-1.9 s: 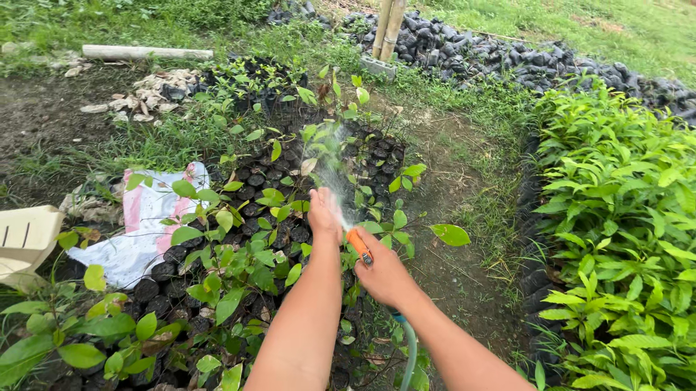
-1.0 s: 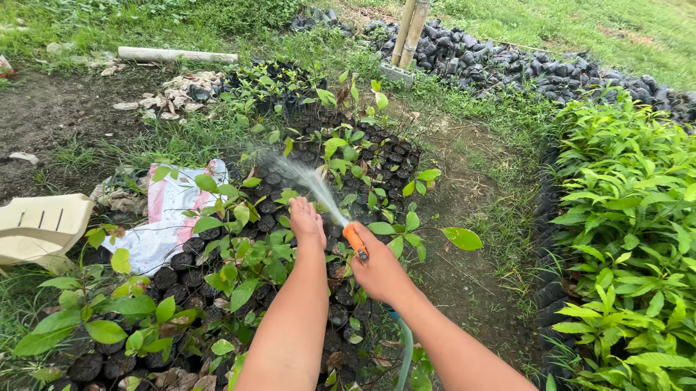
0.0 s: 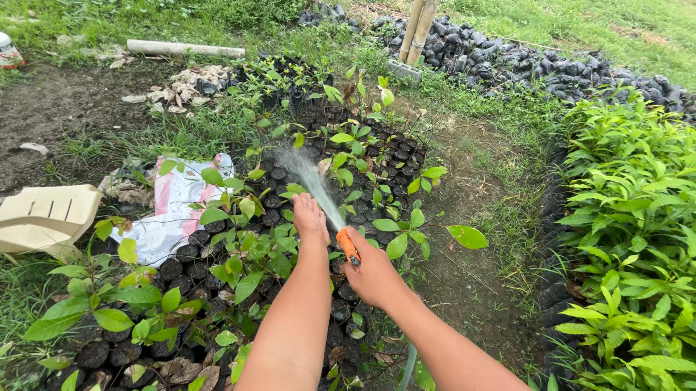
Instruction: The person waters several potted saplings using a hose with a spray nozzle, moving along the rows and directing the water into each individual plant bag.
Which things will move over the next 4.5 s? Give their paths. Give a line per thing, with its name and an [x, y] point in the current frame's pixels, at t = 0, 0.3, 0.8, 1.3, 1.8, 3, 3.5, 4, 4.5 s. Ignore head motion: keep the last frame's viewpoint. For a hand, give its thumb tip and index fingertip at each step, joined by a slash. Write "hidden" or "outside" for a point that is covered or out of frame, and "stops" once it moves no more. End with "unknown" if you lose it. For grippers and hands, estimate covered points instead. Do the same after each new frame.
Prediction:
green hose with orange spray nozzle: [349, 249] [359, 245] [382, 246] [387, 244] [413, 229] [453, 194] [445, 185] stops
left hand: [294, 197]/[305, 193] [304, 198]/[314, 193] [327, 194]/[335, 191] [329, 192]/[338, 189] [351, 183]/[360, 179] [415, 166]/[419, 162] [434, 161]/[443, 153] [430, 167]/[426, 160] [428, 170]/[425, 160]
right hand: [346, 268]/[351, 224] [357, 262]/[362, 221] [381, 264]/[386, 224] [385, 263]/[391, 222] [408, 243]/[417, 208] [440, 192]/[437, 161] [433, 169]/[428, 154] [432, 177]/[428, 153] [431, 180]/[430, 151]

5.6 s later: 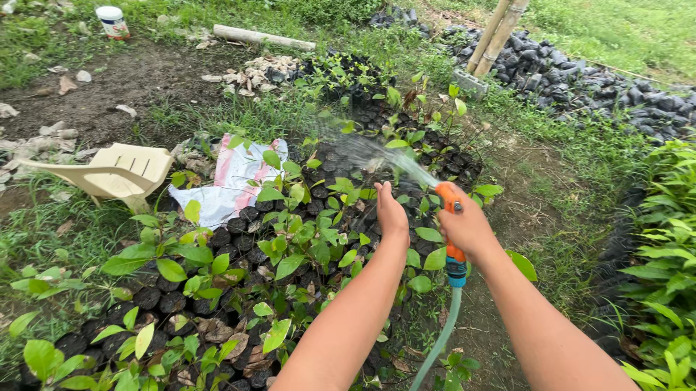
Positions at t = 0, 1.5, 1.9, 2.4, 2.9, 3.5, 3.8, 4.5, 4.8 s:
green hose with orange spray nozzle: [454, 220] [491, 225] [482, 227] [482, 225] [465, 233] [430, 247] [412, 270] [335, 324] [441, 296]
left hand: [386, 186]/[378, 185] [509, 172]/[510, 158] [498, 175]/[498, 156] [499, 171]/[498, 151] [474, 182]/[472, 161] [431, 198]/[427, 180] [436, 207]/[431, 185] [483, 226]/[478, 203] [485, 236]/[483, 227]
right hand: [436, 219]/[438, 184] [484, 195]/[483, 191] [475, 200]/[475, 192] [474, 196]/[475, 187] [456, 206]/[454, 202] [414, 226]/[414, 219] [391, 251]/[395, 244] [343, 334]/[340, 304] [428, 276]/[429, 270]

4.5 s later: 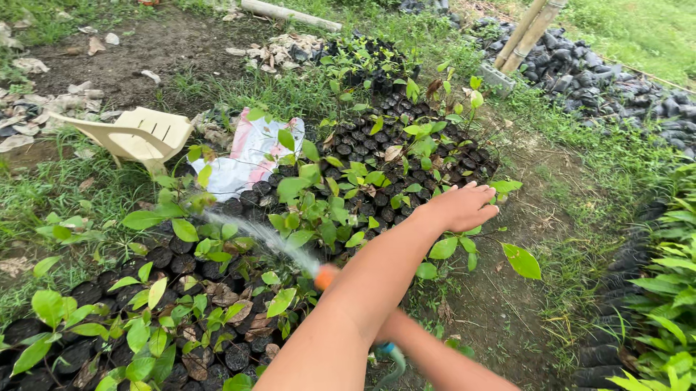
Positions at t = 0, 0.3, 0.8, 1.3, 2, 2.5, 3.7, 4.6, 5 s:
green hose with orange spray nozzle: [339, 289] [443, 277] [486, 260] [480, 262] [481, 289] [489, 307] [486, 312] [506, 340] [485, 323]
left hand: [494, 211]/[491, 189] [495, 220]/[493, 213] [523, 233]/[516, 230] [511, 232]/[504, 232] [540, 273]/[537, 269] [551, 295]/[545, 291] [547, 298]/[543, 294] [576, 333]/[574, 329] [548, 314]/[542, 308]
right hand: [346, 298]/[345, 271] [433, 257]/[434, 251] [471, 239]/[472, 243] [464, 240]/[468, 244] [485, 252]/[491, 244] [495, 273]/[499, 267] [488, 281]/[494, 272] [514, 300]/[520, 290] [488, 291]/[497, 278]

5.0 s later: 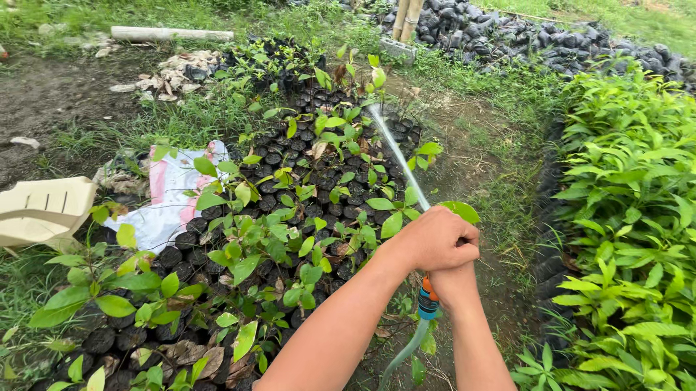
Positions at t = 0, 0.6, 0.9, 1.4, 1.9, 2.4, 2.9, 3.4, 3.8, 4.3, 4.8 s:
green hose with orange spray nozzle: [431, 280] [444, 288] [439, 277] [454, 263] [505, 276] [471, 287] [467, 255] [473, 264] [479, 265] [464, 233] [409, 207]
left hand: [473, 253]/[469, 249] [482, 259]/[479, 257] [476, 246]/[472, 244] [492, 230]/[485, 227] [528, 241]/[532, 216] [480, 250]/[470, 220] [482, 232]/[433, 211] [487, 241]/[443, 225] [491, 245]/[450, 230] [483, 217]/[435, 193] [424, 188]/[380, 164]
right hand: [426, 250]/[430, 235] [436, 253]/[438, 243] [430, 251]/[429, 246] [439, 241]/[437, 229] [492, 248]/[486, 240] [448, 272]/[441, 259] [463, 249]/[458, 225] [468, 259]/[460, 242] [476, 256]/[472, 240] [462, 225]/[463, 200] [405, 198]/[402, 175]

